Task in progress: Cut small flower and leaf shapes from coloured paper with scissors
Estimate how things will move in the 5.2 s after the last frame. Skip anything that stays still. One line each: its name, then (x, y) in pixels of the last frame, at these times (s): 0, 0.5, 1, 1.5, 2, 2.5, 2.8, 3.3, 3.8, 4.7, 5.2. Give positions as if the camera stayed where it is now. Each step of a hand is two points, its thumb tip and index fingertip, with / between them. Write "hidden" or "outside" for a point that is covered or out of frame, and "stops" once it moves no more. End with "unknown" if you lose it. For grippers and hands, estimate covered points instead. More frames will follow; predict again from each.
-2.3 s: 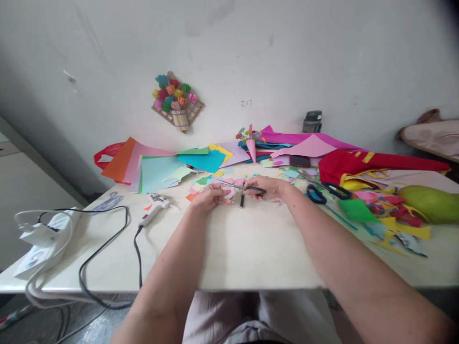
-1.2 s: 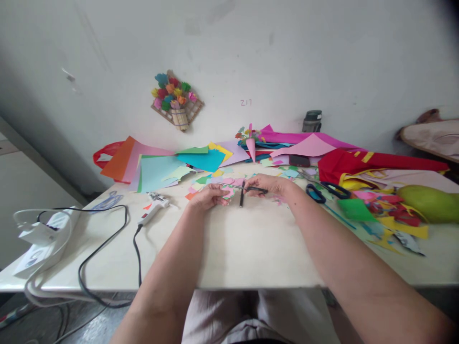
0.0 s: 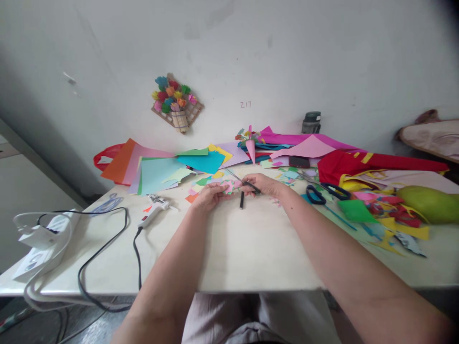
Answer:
black-handled scissors: (244, 183) (241, 171) (240, 179) (242, 173) (232, 181) (232, 183) (231, 182) (231, 183) (231, 183) (251, 167) (264, 177)
small pink paper cutout: (228, 188) (232, 185) (229, 188) (223, 178) (221, 175) (220, 175) (220, 174) (220, 174) (219, 174) (220, 177) (225, 183)
left hand: (228, 187)/(224, 188) (231, 181)/(229, 183) (234, 187)/(228, 191) (224, 175)/(219, 181) (221, 170)/(215, 178) (220, 171)/(215, 178) (220, 171)/(215, 178) (219, 171)/(215, 177) (219, 172)/(213, 178) (220, 173)/(216, 179) (229, 179)/(224, 184)
right hand: (240, 190)/(241, 187) (233, 180)/(237, 174) (234, 187)/(236, 179) (233, 179)/(238, 178) (225, 182)/(228, 186) (224, 184)/(228, 189) (224, 185)/(228, 188) (224, 186)/(227, 188) (224, 188)/(229, 189) (244, 172)/(249, 171) (267, 182)/(269, 179)

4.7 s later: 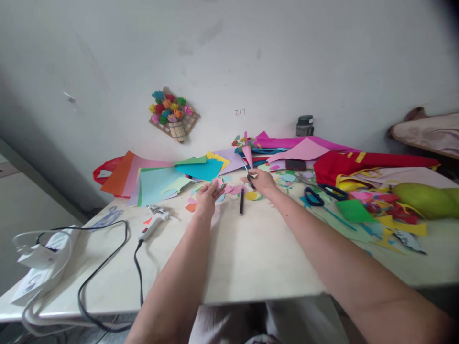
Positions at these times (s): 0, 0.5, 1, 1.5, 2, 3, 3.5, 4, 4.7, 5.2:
black-handled scissors: (248, 173) (262, 181) (266, 185) stops
black pen: (242, 201) (242, 201) (242, 201) (237, 196) (235, 175) (234, 187) (233, 193) stops
small pink paper cutout: (219, 184) (226, 189) (228, 190) (227, 191) (227, 191) (233, 200) (234, 203) (235, 204) (240, 203) (240, 203)
left hand: (219, 181)/(215, 187) (227, 186)/(223, 191) (228, 187)/(223, 192) (226, 186)/(221, 192) (228, 187)/(225, 193) (234, 197)/(229, 194) (231, 200)/(229, 196) (233, 202)/(226, 194) (228, 205)/(226, 202) (250, 217)/(242, 203)
right hand: (242, 178)/(247, 177) (266, 187)/(267, 183) (247, 197)/(238, 201) (243, 193)/(236, 194) (235, 183)/(234, 187) (235, 199)/(232, 197) (233, 203)/(231, 195) (235, 198)/(236, 195) (238, 204)/(237, 201) (236, 203)/(236, 200)

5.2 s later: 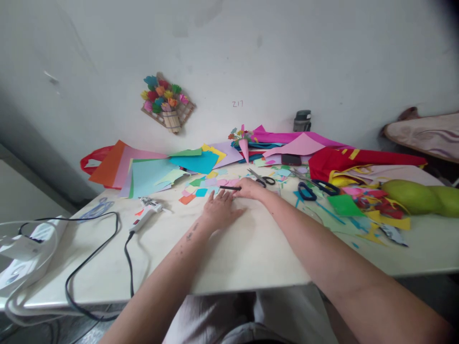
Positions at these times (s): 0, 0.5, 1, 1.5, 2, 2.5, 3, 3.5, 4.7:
black pen: (230, 187) (244, 173) stops
right hand: (230, 196)/(230, 193) (234, 168)/(235, 184) (231, 182)/(232, 184) stops

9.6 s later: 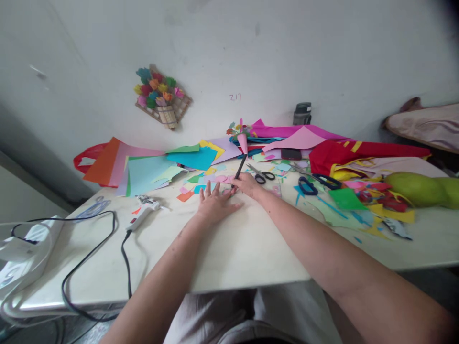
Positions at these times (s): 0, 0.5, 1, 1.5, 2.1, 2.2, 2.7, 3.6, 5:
left hand: (242, 205)/(232, 191) (231, 202)/(229, 193) (227, 201)/(228, 193) stops
right hand: (229, 181)/(228, 185) (230, 182)/(231, 187) (228, 186)/(229, 189) (229, 185)/(230, 189) (231, 184)/(232, 188) (231, 184)/(232, 187) (230, 181)/(231, 186) (225, 184)/(226, 187) (223, 189)/(225, 191)

